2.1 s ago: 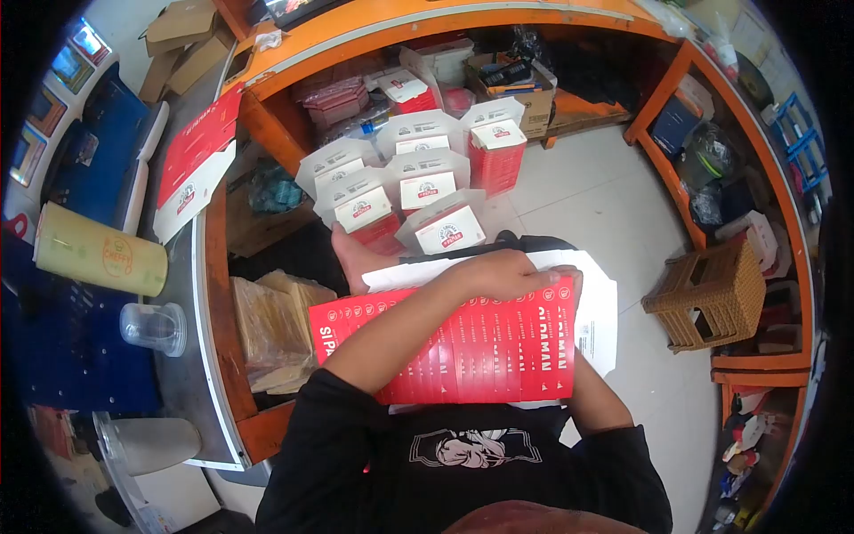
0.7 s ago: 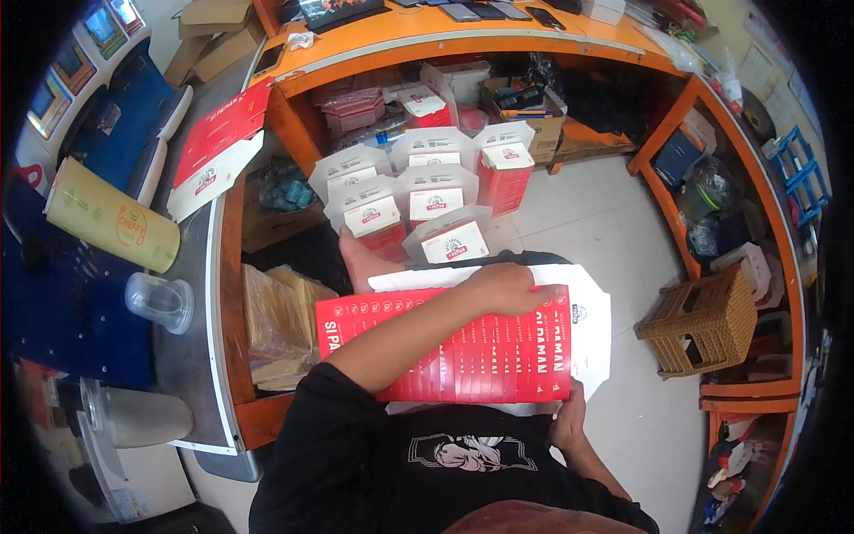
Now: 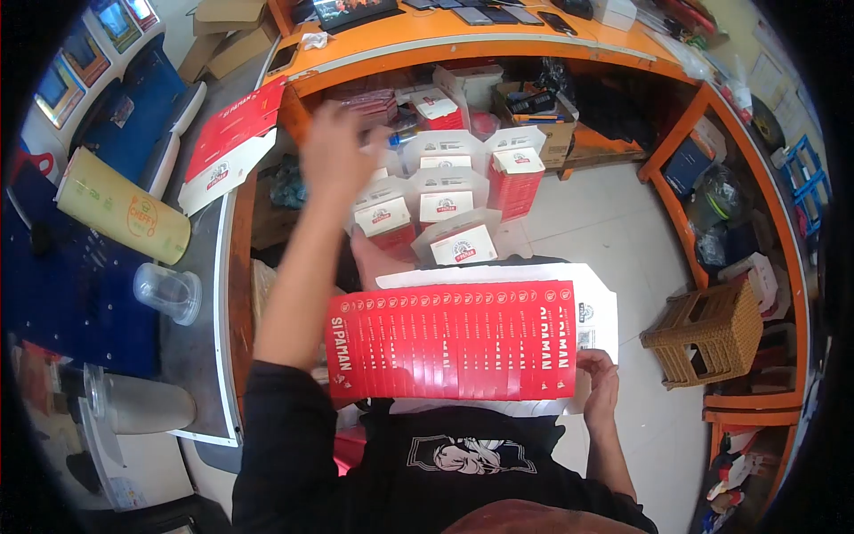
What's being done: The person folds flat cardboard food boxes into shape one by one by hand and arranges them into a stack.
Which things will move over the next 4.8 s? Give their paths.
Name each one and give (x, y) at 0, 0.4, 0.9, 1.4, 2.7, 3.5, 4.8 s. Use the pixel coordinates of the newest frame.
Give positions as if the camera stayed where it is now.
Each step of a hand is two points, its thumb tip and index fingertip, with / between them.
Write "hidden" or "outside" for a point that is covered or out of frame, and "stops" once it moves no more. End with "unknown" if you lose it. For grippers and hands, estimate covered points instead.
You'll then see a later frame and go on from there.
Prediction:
red and white cardboard food box: (231, 142) (234, 136) (239, 130) (238, 138) (210, 89) (218, 75) (370, 60)
left hand: (381, 133)/(356, 110) (262, 162)/(252, 162) (232, 145)/(226, 139) (233, 148)/(230, 156) (181, 122)/(176, 130) (175, 105)/(174, 105) outside/(250, 17)
right hand: (614, 366)/(580, 357) (615, 351)/(579, 349) (607, 351)/(580, 351) (601, 349)/(576, 351) (564, 372)/(561, 365) (555, 372)/(555, 362) (419, 143)/(445, 56)

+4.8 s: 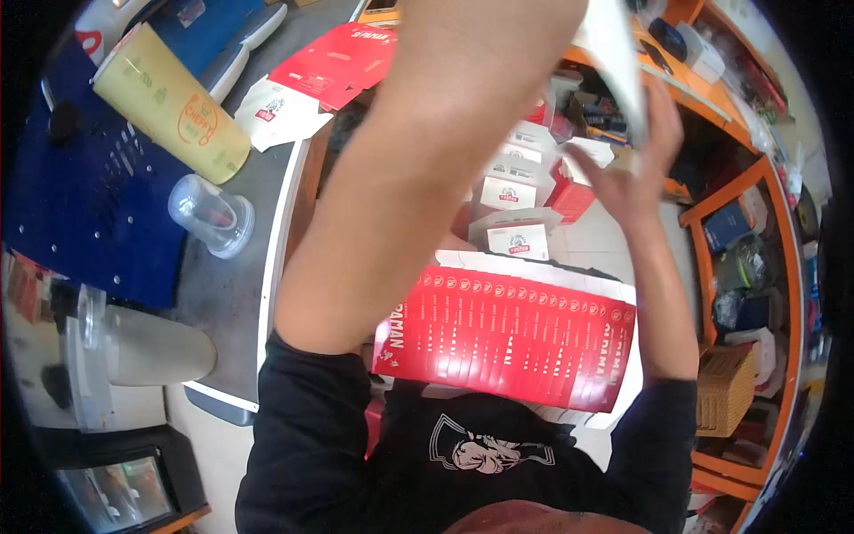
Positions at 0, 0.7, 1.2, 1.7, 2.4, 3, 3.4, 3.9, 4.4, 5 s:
red and white cardboard food box: (614, 53) (727, 212) (742, 201) (706, 198) (704, 163) (667, 227) (657, 235) (612, 260) (626, 244) (590, 188)
left hand: outside (691, 260)/(676, 87) (700, 269)/(692, 197) (679, 178)/(672, 156) (630, 245)/(629, 204) (609, 284)/(611, 244) (601, 286)/(620, 275) (602, 313)/(614, 283) (621, 286)/(640, 235) (575, 153)/(591, 146)
right hand: (572, 139)/(651, 81) (791, 345)/(803, 319) (741, 258)/(751, 218) (726, 259)/(733, 233) (719, 235)/(757, 239) (688, 248)/(705, 202) (667, 281)/(689, 247) (647, 306)/(643, 283) (619, 328)/(660, 229) (577, 349)/(598, 320)

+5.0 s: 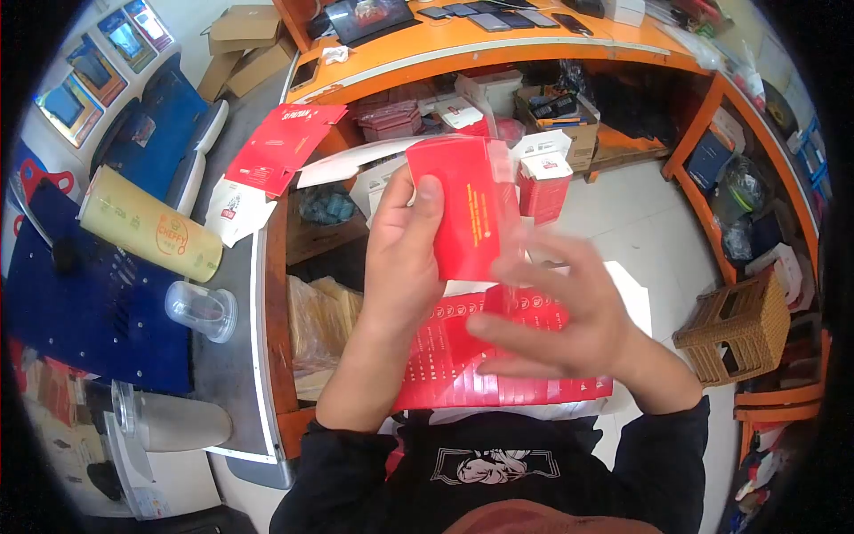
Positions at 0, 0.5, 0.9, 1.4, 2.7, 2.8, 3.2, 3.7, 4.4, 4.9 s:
red and white cardboard food box: (456, 200) (480, 208) (530, 255) (524, 290) (526, 259) (518, 261) (515, 262) (491, 255) (499, 222) (504, 239)
left hand: (423, 178)/(449, 160) (493, 213)/(488, 175) (514, 261)/(513, 213) (517, 292)/(544, 238) (539, 322)/(537, 298) (530, 318)/(532, 304) (536, 310)/(541, 309) (524, 323)/(509, 314) (491, 218)/(502, 205) (470, 172)/(481, 156)
right hand: (497, 353)/(487, 323) (524, 266)/(538, 255) (545, 337)/(563, 189) (558, 340)/(557, 209) (610, 330)/(607, 300) (601, 326)/(604, 297) (571, 295)/(584, 266) (553, 319)/(540, 302) (521, 285)/(538, 248) (545, 297)/(551, 277)

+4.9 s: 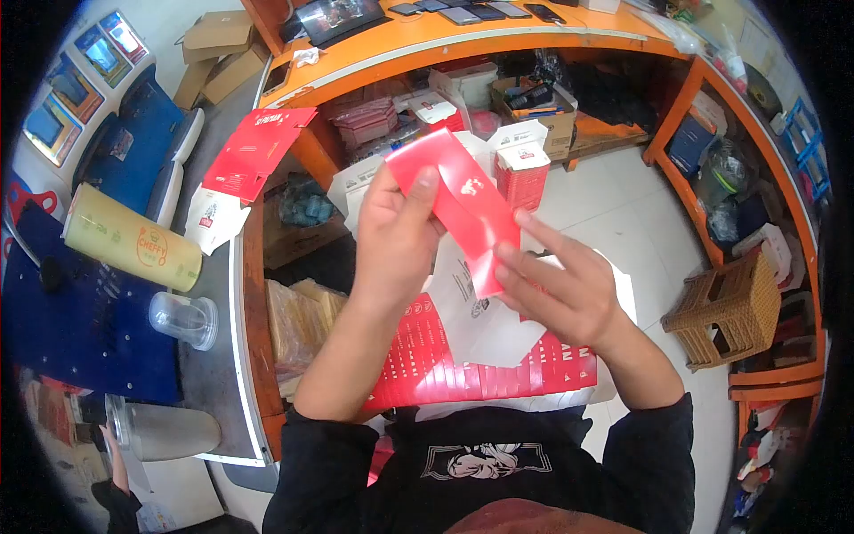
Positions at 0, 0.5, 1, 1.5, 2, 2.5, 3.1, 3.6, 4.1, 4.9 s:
red and white cardboard food box: (464, 234) (486, 217) (511, 270) (504, 265) (494, 273) (503, 274) (498, 275) (462, 281) (486, 220) (511, 237)
left hand: (426, 168)/(438, 151) (474, 203)/(472, 165) (505, 258)/(515, 213) (471, 263)/(485, 238) (466, 248)/(494, 227) (482, 252)/(506, 227) (485, 302)/(505, 240) (417, 272)/(464, 227) (506, 347)/(521, 291) (497, 267)/(470, 227)
right hand: (513, 290)/(516, 270) (521, 272)/(528, 265) (527, 317)/(531, 187) (525, 297)/(517, 183) (517, 320)/(503, 187) (516, 306)/(503, 200) (521, 318)/(521, 171) (528, 369)/(512, 222) (547, 226)/(511, 233) (559, 262)/(558, 217)

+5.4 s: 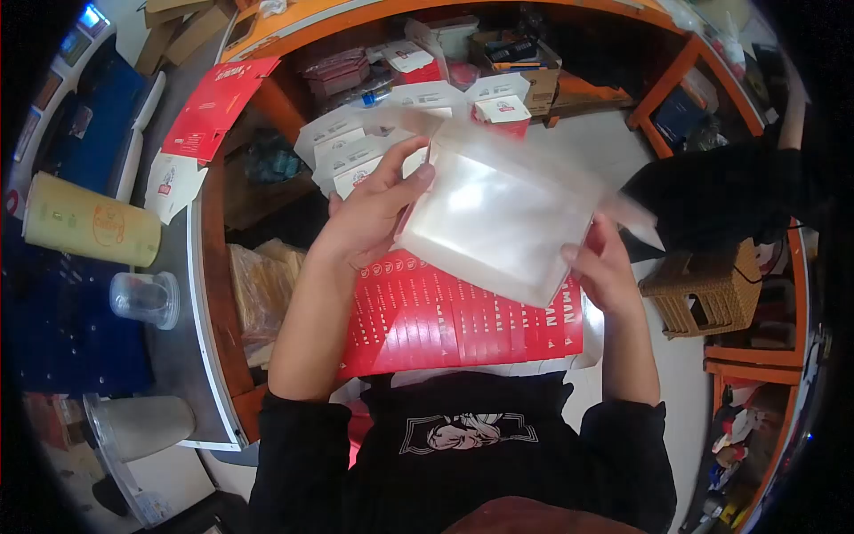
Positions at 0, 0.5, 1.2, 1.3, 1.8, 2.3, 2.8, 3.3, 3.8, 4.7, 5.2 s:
long nested stack of red and white food boxes: (456, 315) (456, 315) (475, 300) (474, 303) (478, 304) (482, 302) (478, 313) (476, 314) (472, 315) (480, 312) (461, 311)
red and white cardboard food box: (504, 216) (531, 184) (614, 280) (602, 287) (582, 283) (579, 292) (583, 317) (587, 315) (584, 317) (576, 312) (580, 305)
left hand: (423, 156)/(433, 145) (457, 165)/(473, 123) (573, 231)/(573, 229) (572, 232)/(572, 240) (575, 217)/(570, 227) (581, 228)/(575, 238) (578, 243)/(570, 246) (572, 254)/(572, 249) (563, 263)/(574, 245) (573, 276)/(549, 260) (535, 233)/(518, 198)
right hand: (565, 246)/(563, 197) (607, 224)/(551, 219) (600, 344)/(596, 334) (589, 349)/(584, 337) (578, 355)/(565, 341) (579, 261)/(579, 239) (586, 276)/(582, 261) (606, 269)/(594, 246) (589, 258)/(587, 257) (613, 253)/(577, 228) (640, 322)/(616, 284)

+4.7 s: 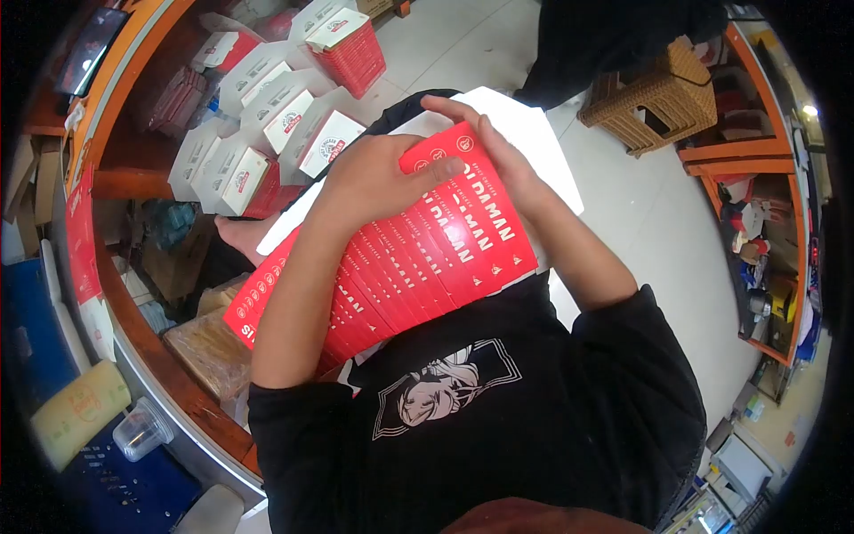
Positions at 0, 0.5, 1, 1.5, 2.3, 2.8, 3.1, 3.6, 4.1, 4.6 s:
long nested stack of red and white food boxes: (394, 251) (378, 260) stops
red and white cardboard food box: (491, 200) (490, 192) (495, 177) (494, 181) (494, 175) (488, 120) stops
red and white cardboard food box: (87, 256) (87, 256) (79, 260) (74, 255) hidden (23, 253) hidden (49, 324) (158, 381) (161, 38)
pile of flat red and white box blanks: hidden hidden hidden hidden (46, 334) (46, 334) (68, 287) (57, 293) (61, 309) (61, 309)
left hand: (455, 167)/(425, 159) (374, 148)/(343, 120) (105, 276)/(98, 283) (78, 271)/(78, 283) unknown
right hand: (490, 113)/(435, 107) (577, 179)/(528, 142) (503, 184)/(481, 170) (506, 190)/(483, 179) (531, 138)/(508, 141) (76, 260)/(112, 229) (95, 224)/(98, 215) (72, 281)/(97, 271) unknown

